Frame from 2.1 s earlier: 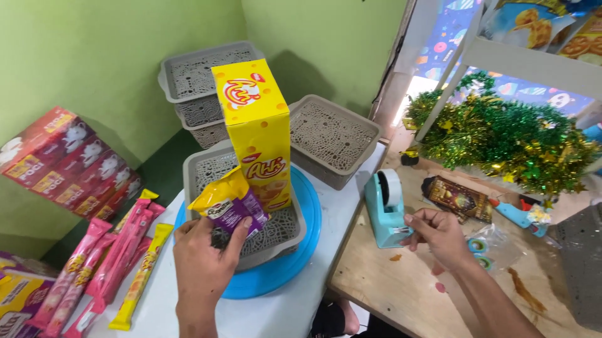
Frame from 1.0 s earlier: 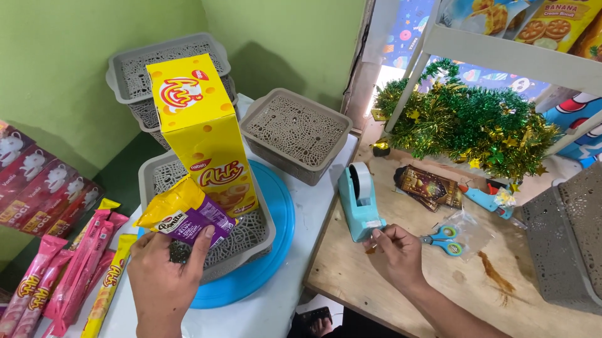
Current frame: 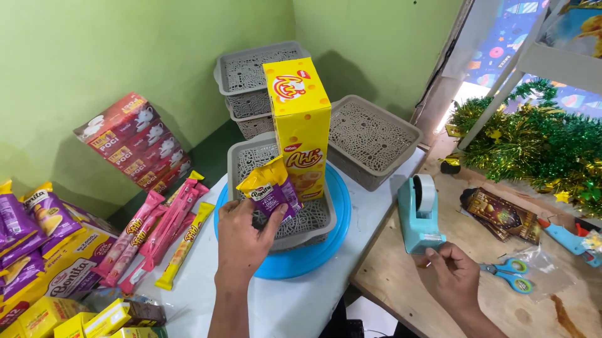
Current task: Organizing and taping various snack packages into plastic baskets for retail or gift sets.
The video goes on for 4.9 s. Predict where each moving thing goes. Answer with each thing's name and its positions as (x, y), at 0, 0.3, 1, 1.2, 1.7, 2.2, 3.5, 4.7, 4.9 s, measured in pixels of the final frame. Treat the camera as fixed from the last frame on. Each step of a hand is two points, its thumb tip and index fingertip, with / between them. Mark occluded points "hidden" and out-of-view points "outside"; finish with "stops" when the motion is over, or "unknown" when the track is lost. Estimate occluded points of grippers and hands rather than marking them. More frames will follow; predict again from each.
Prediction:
left hand: (284, 210)/(265, 206) (287, 212)/(266, 201) (284, 210)/(268, 199) (283, 209)/(269, 199) (288, 211)/(271, 206) (287, 210)/(274, 204) (293, 214)/(273, 200) (275, 214)/(247, 190) (282, 217)/(251, 190)
right hand: (429, 250)/(433, 266) (415, 269)/(419, 275) (295, 208)/(307, 202) (296, 197)/(304, 190) (292, 190)/(312, 179) (295, 178)/(337, 169) (298, 177)/(318, 149) (359, 268)/(361, 262) (374, 286)/(377, 276)

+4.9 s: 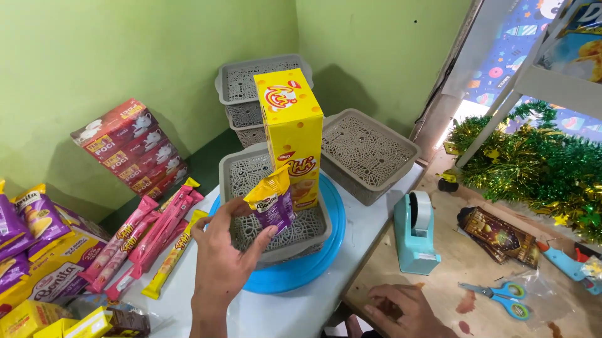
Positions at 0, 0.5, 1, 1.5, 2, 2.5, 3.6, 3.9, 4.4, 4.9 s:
purple and yellow Bonita snack packet: (273, 202) (275, 201) (284, 151) stops
left hand: (273, 230)/(244, 201) (268, 229)/(250, 212) (261, 236)/(248, 224) (385, 313)/(375, 302) (445, 277)/(426, 245) (287, 282)/(253, 267) (340, 294)/(318, 256) (340, 295)/(317, 258) (283, 325)/(268, 305) (27, 254)/outside
right hand: (366, 306)/(370, 294) (369, 303)/(370, 295) (370, 303)/(369, 296) (375, 305)/(375, 300) (446, 271)/(447, 287) (432, 272)/(434, 276) (430, 269)/(432, 277) (430, 268)/(432, 277) (428, 264)/(430, 269) unknown

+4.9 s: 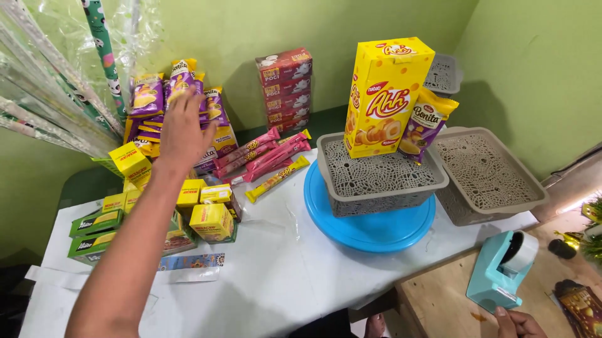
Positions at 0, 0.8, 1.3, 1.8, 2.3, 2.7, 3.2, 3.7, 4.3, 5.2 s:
purple and yellow Bonita snack packet: (182, 82) (305, 102) (467, 238) (528, 235) (524, 234) (521, 201) (467, 149) (449, 156) (447, 163) (498, 188)
tall yellow Ahh snack box: (386, 97) (386, 97) (386, 97) (386, 97) (384, 97) (398, 98) (409, 98) stops
left hand: (217, 123)/(204, 100) (274, 142)/(285, 131) (441, 278)/(443, 274) (438, 277)/(457, 260) (378, 222)/(376, 192) (366, 214)/(358, 185) (413, 179)/(407, 156) (413, 169)/(416, 147) (408, 194)/(413, 172) (437, 224)/(434, 224)

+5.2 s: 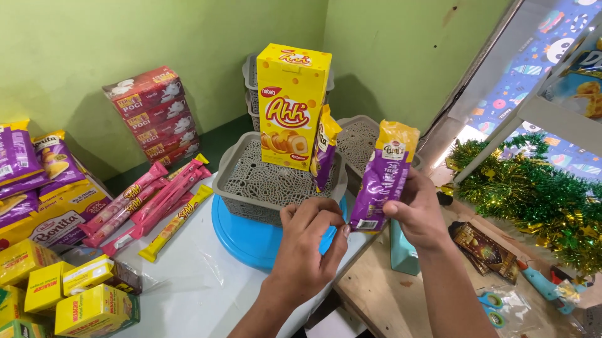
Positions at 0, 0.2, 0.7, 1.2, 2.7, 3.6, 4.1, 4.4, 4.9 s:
purple and yellow Bonita snack packet: (386, 176) (431, 200) (461, 185) (436, 197) (418, 225) (436, 261) (358, 255) (315, 236) (297, 220)
left hand: (347, 229)/(345, 229) (368, 235)/(364, 241) (367, 224)/(366, 224) (369, 214)/(360, 206) (372, 223)/(374, 216) (399, 284)/(390, 235) (368, 262)/(357, 247) (326, 243)/(314, 217) (306, 221)/(297, 216)
right hand: (382, 203)/(378, 175) (401, 217)/(409, 193) (442, 185)/(452, 176) (413, 205)/(423, 190) (403, 251)/(384, 224) (409, 289)/(402, 250) (437, 247)/(446, 241) (514, 226)/(531, 231) (568, 211)/outside

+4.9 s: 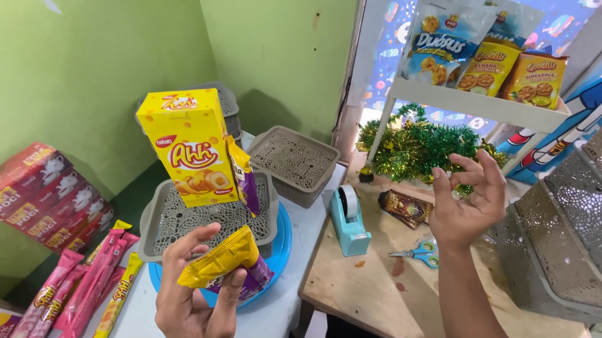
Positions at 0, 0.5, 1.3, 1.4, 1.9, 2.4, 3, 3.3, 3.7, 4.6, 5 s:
purple and yellow Bonita snack packet: (229, 264) (221, 248) (235, 243) (235, 244) (224, 246) (350, 274) (345, 290) (342, 293) stops
left hand: (236, 262)/(229, 259) (230, 247)/(216, 233) (259, 244)/(239, 238) (258, 245)/(237, 238) (250, 246)/(225, 240) (367, 283)/(359, 264) (367, 284)/(364, 271) (362, 288)/(366, 263) (358, 286)/(362, 270) stops
right hand: (437, 167)/(478, 152) (412, 176)/(427, 160) (357, 222)/(359, 213) (355, 220)/(362, 214) (361, 227)/(368, 215) (366, 225)/(372, 215) (363, 240)/(368, 223) (362, 244)/(367, 228) (362, 245)/(368, 229) (368, 245)/(370, 234) (363, 246)/(368, 229)

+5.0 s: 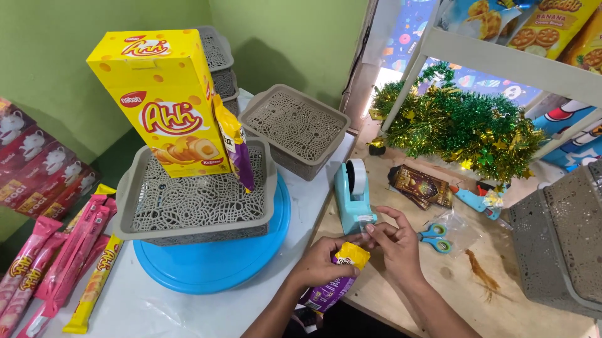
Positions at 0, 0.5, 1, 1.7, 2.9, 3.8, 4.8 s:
left hand: (357, 272)/(364, 253) (358, 273)/(364, 249) (359, 273)/(361, 256) (358, 272)/(366, 248) (357, 273)/(365, 246) (357, 274)/(365, 246) (346, 265)/(350, 243)
right hand: (368, 227)/(375, 209) (368, 229)/(380, 207) (368, 230)/(379, 206) (368, 229)/(377, 212) (370, 228)/(381, 214) (370, 229)/(377, 214) (384, 238)/(387, 221)

